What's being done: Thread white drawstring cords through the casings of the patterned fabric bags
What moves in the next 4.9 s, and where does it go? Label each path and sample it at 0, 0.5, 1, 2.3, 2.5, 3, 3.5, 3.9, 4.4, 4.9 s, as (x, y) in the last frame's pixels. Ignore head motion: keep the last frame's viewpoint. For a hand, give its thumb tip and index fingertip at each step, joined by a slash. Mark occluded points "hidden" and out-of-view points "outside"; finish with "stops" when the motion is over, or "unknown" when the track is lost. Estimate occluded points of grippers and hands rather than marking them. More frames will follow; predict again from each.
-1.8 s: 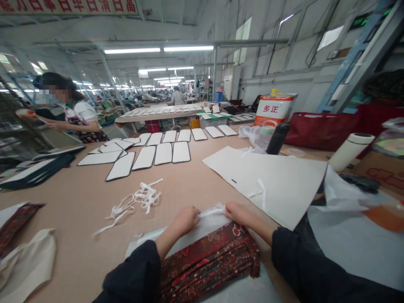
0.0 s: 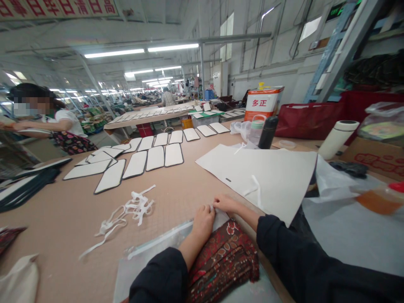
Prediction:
red patterned fabric with white lining: (213, 248) (213, 249) (212, 249) (193, 262) (189, 264) (186, 264) (194, 260) (183, 267) (179, 274) (173, 283)
left hand: (213, 215)/(214, 213) (212, 216)/(214, 212) (210, 214)/(212, 212) (168, 237)/(170, 236) (168, 239)/(171, 237) (170, 239)/(174, 241) (170, 241)/(172, 245) (158, 245)/(162, 245) (151, 256)/(153, 258) (142, 269)/(143, 271)
right hand: (216, 205)/(216, 207) (216, 206)/(215, 206) (216, 205)/(213, 205) (209, 218)/(209, 220) (189, 225)/(190, 225) (184, 230)/(184, 231) (214, 221)/(212, 224) (188, 228)/(186, 232) (182, 242)/(182, 244) (154, 260)/(155, 262)

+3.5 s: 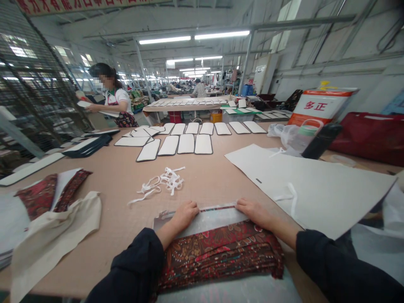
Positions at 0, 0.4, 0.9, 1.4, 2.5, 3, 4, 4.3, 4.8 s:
red patterned fabric with white lining: (216, 235) (206, 237) (201, 241) (196, 245) (191, 244) (199, 243) (194, 243) stops
left hand: (198, 213)/(198, 217) (186, 212)/(188, 214) (180, 219)/(181, 221) (173, 226)/(173, 227) (162, 227)/(163, 229) (164, 229)/(166, 230) (160, 222)/(157, 218) (161, 223)/(160, 222) (160, 225)/(164, 224)
right hand: (240, 210)/(237, 212) (214, 208)/(211, 210) (208, 218)/(207, 219) (183, 222)/(183, 224) (167, 226)/(167, 228) (193, 219)/(192, 224) (169, 215)/(164, 217) (168, 215)/(164, 219) (164, 215)/(163, 218)

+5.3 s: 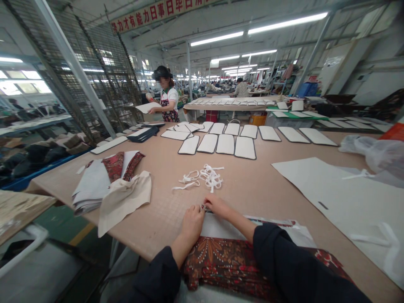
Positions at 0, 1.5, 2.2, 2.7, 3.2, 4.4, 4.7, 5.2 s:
red patterned fabric with white lining: (232, 243) (234, 243) (240, 241) (247, 256) (240, 252) (227, 246) (230, 251) (230, 251)
white drawstring cord: (187, 181) (187, 181) (187, 181) (187, 181) (187, 181) (187, 181) (189, 181) (193, 187)
left hand: (201, 214)/(203, 213) (203, 213)/(205, 213) (220, 215)/(222, 208) (223, 250)/(222, 254) (233, 224)/(235, 221) (223, 227)/(224, 219) (186, 190)/(187, 188) (192, 191)/(196, 188)
right hand: (207, 204)/(204, 206) (212, 211)/(209, 214) (255, 219)/(247, 212) (270, 236)/(266, 236) (252, 220)/(251, 220) (216, 219)/(207, 217) (220, 200)/(218, 204) (200, 190)/(196, 192)

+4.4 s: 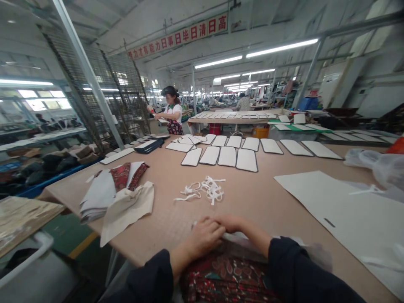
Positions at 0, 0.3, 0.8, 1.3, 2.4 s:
white drawstring cord: (189, 193) (191, 192) (195, 198) (204, 204) (234, 219)
left hand: (223, 241)/(225, 232) (189, 202)/(189, 199) (194, 203)/(198, 200) (202, 210)/(203, 201) (222, 192)/(232, 198)
right hand: (218, 233)/(209, 230) (222, 213)/(219, 217) (202, 202)/(198, 204) (208, 200)/(205, 200) (239, 224)/(235, 228)

